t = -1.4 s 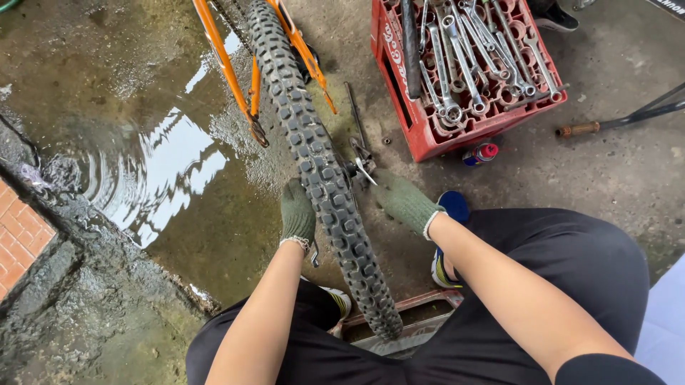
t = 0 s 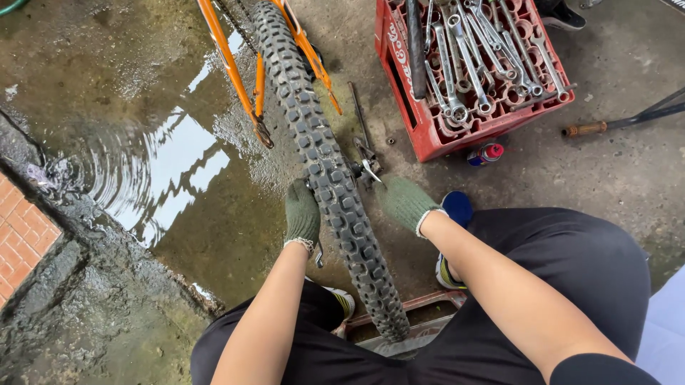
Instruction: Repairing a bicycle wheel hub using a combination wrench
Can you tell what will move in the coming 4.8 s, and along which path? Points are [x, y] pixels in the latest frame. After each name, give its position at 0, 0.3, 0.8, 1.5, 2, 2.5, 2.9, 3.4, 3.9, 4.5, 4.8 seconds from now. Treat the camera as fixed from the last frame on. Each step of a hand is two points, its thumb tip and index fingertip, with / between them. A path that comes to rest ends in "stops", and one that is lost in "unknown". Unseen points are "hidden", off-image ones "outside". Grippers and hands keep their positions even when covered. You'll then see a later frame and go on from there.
silver combination wrench: [385, 186] [386, 184] [387, 187] [390, 197] [392, 200] [392, 197] [390, 193] [389, 188] [370, 152] [363, 152] [361, 144]
right hand: [374, 187]/[382, 193] [383, 192]/[388, 189] [370, 188]/[378, 187] [367, 174]/[366, 168] [366, 179]/[363, 167] [361, 178]/[365, 165] [361, 168]/[367, 164] [364, 167]/[368, 164] [361, 161]/[375, 152] [363, 151]/[365, 155] [354, 162]/[361, 150]

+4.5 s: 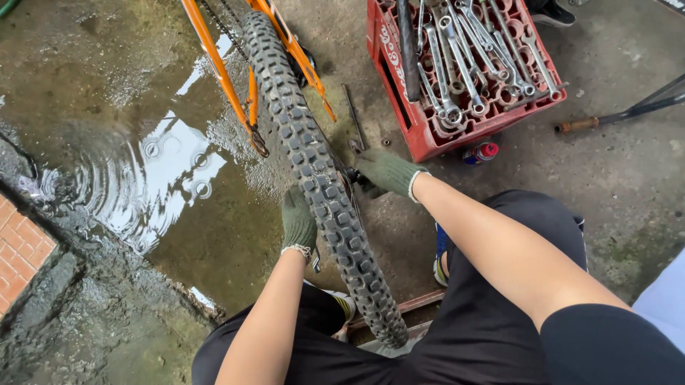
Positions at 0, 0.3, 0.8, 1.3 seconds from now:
silver combination wrench: [360, 153] [358, 146] [351, 133] [351, 129]
right hand: [360, 152]/[361, 155] [351, 164]/[358, 151] [359, 167]/[362, 152] [361, 161]/[356, 165]

